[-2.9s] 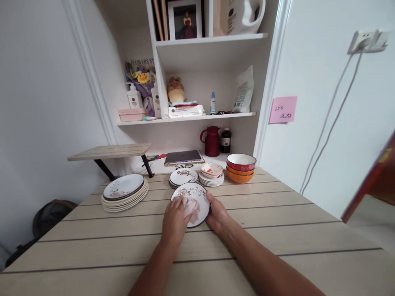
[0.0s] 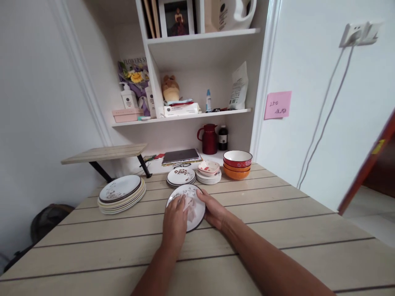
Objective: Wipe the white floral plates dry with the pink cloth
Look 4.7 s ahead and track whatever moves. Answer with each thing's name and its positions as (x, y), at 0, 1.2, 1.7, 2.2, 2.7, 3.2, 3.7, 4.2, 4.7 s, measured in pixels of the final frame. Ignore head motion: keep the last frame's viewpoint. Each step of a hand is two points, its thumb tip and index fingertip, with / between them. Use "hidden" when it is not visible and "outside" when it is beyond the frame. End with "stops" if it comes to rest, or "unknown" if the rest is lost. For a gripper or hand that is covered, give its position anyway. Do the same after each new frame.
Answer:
white floral plate with dark rim: (186, 208) (185, 212) (184, 213) (184, 209) (185, 209) (183, 217) (186, 206) (184, 216) (186, 207)
pink cloth: (188, 210) (173, 205) (194, 204) (189, 212) (187, 213) (174, 204) (188, 212) (177, 205) (181, 208)
left hand: (184, 208)/(186, 196) (173, 204)/(171, 195) (198, 215)/(195, 195) (188, 210)/(187, 205) (187, 212)/(185, 207) (175, 205)/(173, 195) (188, 213)/(187, 207) (179, 205)/(173, 200) (181, 210)/(177, 203)

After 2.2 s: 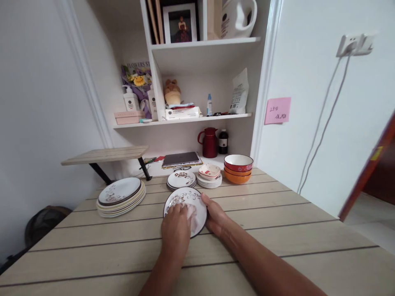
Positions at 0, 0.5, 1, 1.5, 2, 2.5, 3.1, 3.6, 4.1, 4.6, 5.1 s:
white floral plate with dark rim: (185, 213) (186, 213) (184, 221) (187, 210) (186, 221) (187, 211) (185, 216) (188, 216) (186, 219) (189, 216) (187, 219)
pink cloth: (190, 216) (188, 217) (175, 207) (189, 216) (178, 209) (182, 212) (173, 210) (178, 210) (172, 206) (180, 210) (175, 209)
left hand: (189, 214)/(188, 209) (189, 216)/(186, 211) (176, 208)/(174, 199) (189, 217)/(188, 211) (180, 208)/(174, 203) (182, 214)/(178, 207) (175, 210)/(169, 210) (180, 211)/(175, 204) (174, 208)/(167, 202) (180, 213)/(178, 201) (177, 209)/(171, 200)

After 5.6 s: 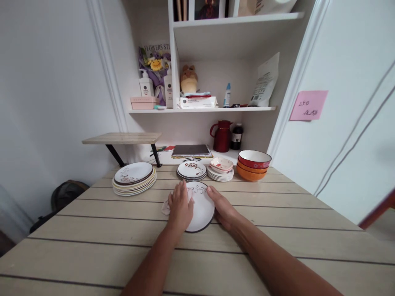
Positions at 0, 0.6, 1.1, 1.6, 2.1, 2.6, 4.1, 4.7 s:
pink cloth: (169, 206) (195, 194) (204, 206) (180, 197) (210, 215) (210, 216) (206, 201) (195, 201)
left hand: (188, 199)/(185, 182) (188, 197)/(194, 189) (203, 210)/(211, 214) (185, 202)/(189, 203) (210, 213)/(217, 212) (208, 210)/(217, 212) (199, 209)/(209, 202) (195, 208)/(197, 203)

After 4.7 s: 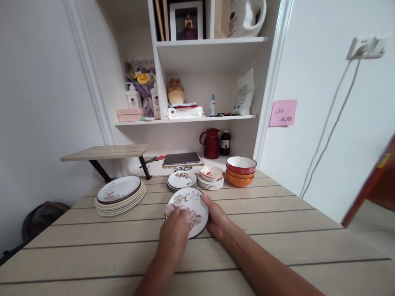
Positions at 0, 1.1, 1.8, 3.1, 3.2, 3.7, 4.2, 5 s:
white floral plate with dark rim: (188, 213) (185, 219) (186, 220) (182, 223) (181, 223) (185, 217) (186, 216) (189, 220)
pink cloth: (186, 215) (195, 211) (201, 220) (175, 208) (182, 208) (185, 209) (199, 225) (185, 216)
left hand: (186, 223)/(188, 217) (189, 222)/(196, 207) (198, 223)/(199, 221) (174, 222)/(179, 206) (179, 225)/(185, 206) (181, 220)/(184, 205) (190, 231)/(193, 223) (182, 224)/(182, 217)
right hand: (202, 194)/(197, 194) (200, 194)/(190, 197) (200, 195)/(192, 200) (195, 200)/(192, 202) (195, 200)/(192, 203) (196, 199)/(195, 198) (196, 199)/(196, 197) (198, 197)/(197, 198)

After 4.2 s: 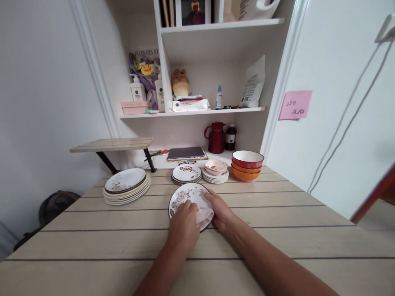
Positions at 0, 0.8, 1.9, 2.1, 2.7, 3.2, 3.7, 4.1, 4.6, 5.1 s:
white floral plate with dark rim: (191, 207) (193, 211) (192, 207) (189, 210) (193, 204) (190, 209) (193, 215) (191, 210) (192, 219) (191, 207)
pink cloth: (203, 216) (190, 208) (208, 216) (210, 219) (207, 218) (210, 219) (182, 203) (208, 218) (186, 203) (206, 218)
left hand: (195, 221)/(198, 215) (186, 214)/(186, 208) (200, 225)/(206, 213) (204, 227)/(208, 208) (197, 224)/(200, 217) (203, 226)/(211, 216) (175, 207)/(178, 200) (200, 223)/(202, 216) (182, 209)/(182, 199) (197, 223)/(203, 212)

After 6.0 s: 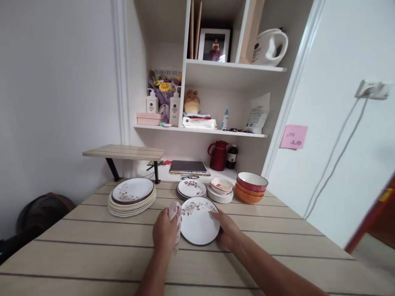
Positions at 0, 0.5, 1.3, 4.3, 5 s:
white floral plate with dark rim: (199, 220) (202, 230) (182, 205) (196, 187) (196, 187)
pink cloth: (175, 219) (180, 223) (170, 223) (184, 220) (186, 222)
left hand: (174, 213)/(173, 216) (187, 213)/(184, 209) (174, 205)/(173, 206) (188, 205)/(187, 212) (191, 206)/(188, 211)
right hand: (209, 214)/(210, 206) (208, 215)/(206, 203) (193, 206)/(199, 200) (203, 193)/(202, 200) (201, 201)/(204, 196)

